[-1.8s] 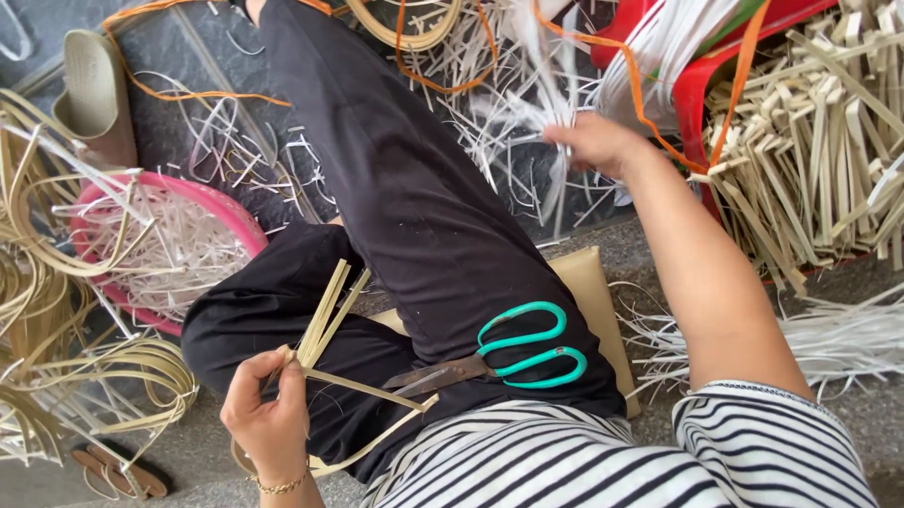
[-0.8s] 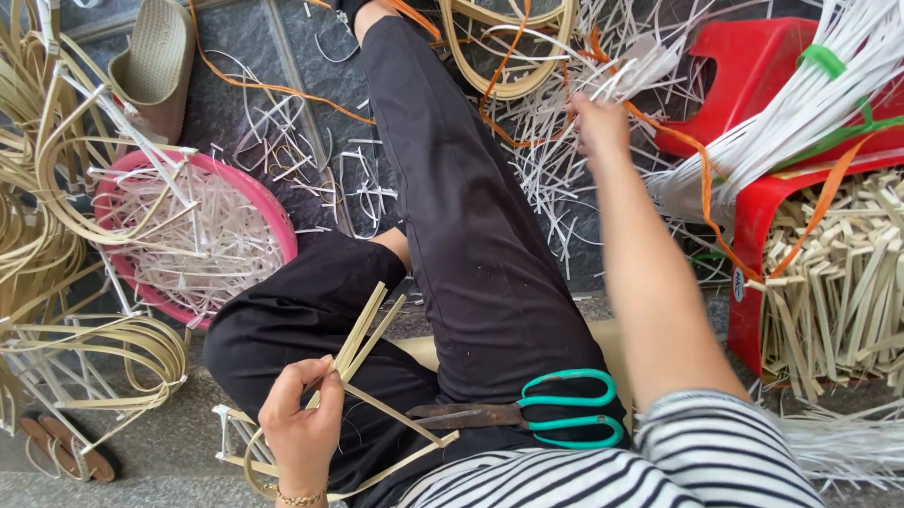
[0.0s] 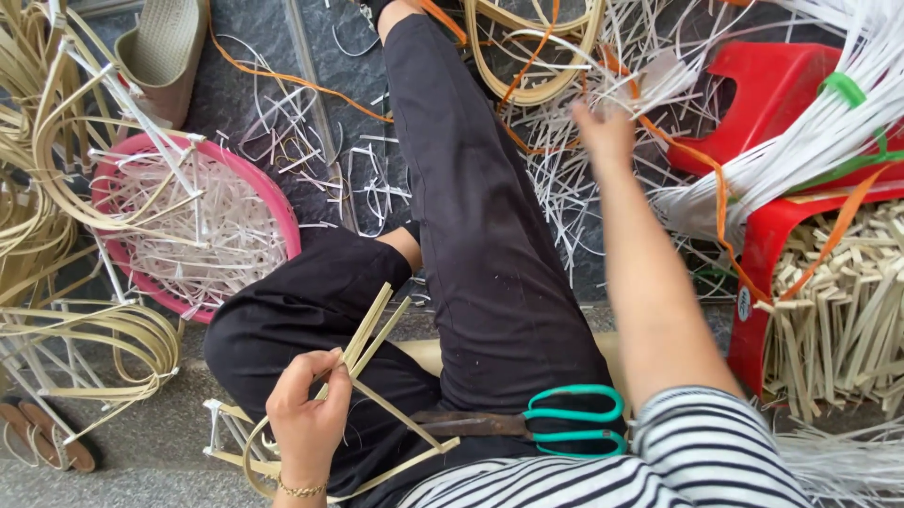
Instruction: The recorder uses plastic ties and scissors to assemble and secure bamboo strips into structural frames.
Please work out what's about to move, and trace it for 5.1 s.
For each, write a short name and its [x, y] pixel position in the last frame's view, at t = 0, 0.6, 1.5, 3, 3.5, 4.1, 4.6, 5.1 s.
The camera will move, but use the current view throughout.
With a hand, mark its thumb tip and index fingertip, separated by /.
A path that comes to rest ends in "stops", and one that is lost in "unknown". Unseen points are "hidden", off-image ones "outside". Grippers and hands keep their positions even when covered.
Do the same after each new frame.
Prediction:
bent bamboo strip frame: [352, 384] [351, 390] [357, 374] [349, 386] [345, 396] [358, 398] [348, 410] [356, 388]
small bunch of white plastic ties: [610, 93] [699, 103] hidden hidden hidden hidden hidden hidden
white plastic tie: hidden hidden hidden hidden hidden hidden [563, 74] [729, 79]
left hand: [340, 363]/[334, 357] [338, 367]/[334, 362] [347, 351]/[342, 345] [335, 364]/[329, 359] [331, 377]/[324, 370] [346, 370]/[341, 363] [338, 388]/[331, 384] [345, 369]/[338, 361]
right hand: [577, 101]/[588, 109] [650, 121]/[632, 135] unknown

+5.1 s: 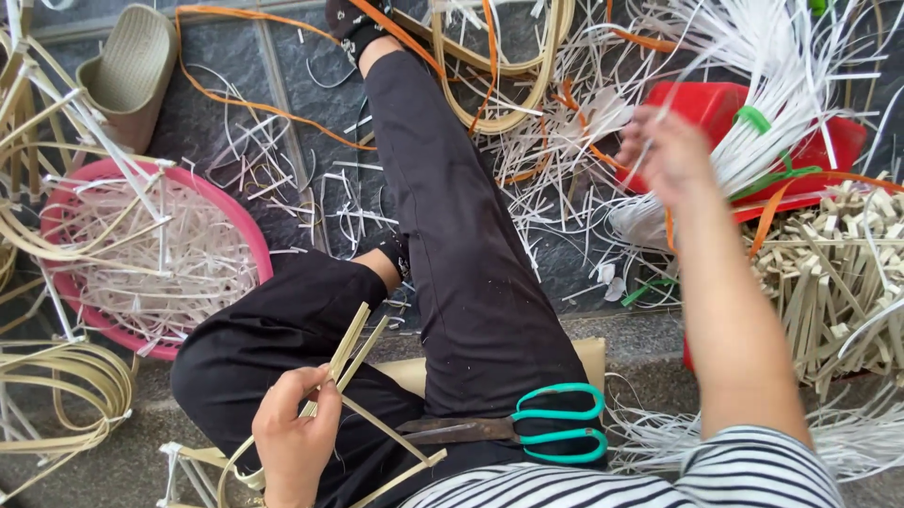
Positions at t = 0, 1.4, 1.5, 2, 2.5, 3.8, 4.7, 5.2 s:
bent bamboo strip frame: [340, 399] [325, 423] [323, 414] [334, 397] [358, 402] [347, 453] [330, 467] [327, 468]
long white plastic tie: hidden hidden hidden [564, 207] hidden [458, 324] [395, 374] [406, 391]
left hand: [328, 380]/[322, 372] [309, 404]/[303, 401] [306, 395]/[300, 394] [317, 378]/[312, 374] [341, 380]/[337, 380] [411, 410]/[405, 412] [416, 440]/[409, 427] [425, 434]/[423, 417]
right hand: [654, 111]/[635, 111] [580, 225]/[579, 218] [578, 224]/[576, 217] [577, 218]/[573, 209] [576, 199]/[565, 178] [564, 230]/[562, 220] [444, 436]/[432, 443] [445, 444]/[433, 457]

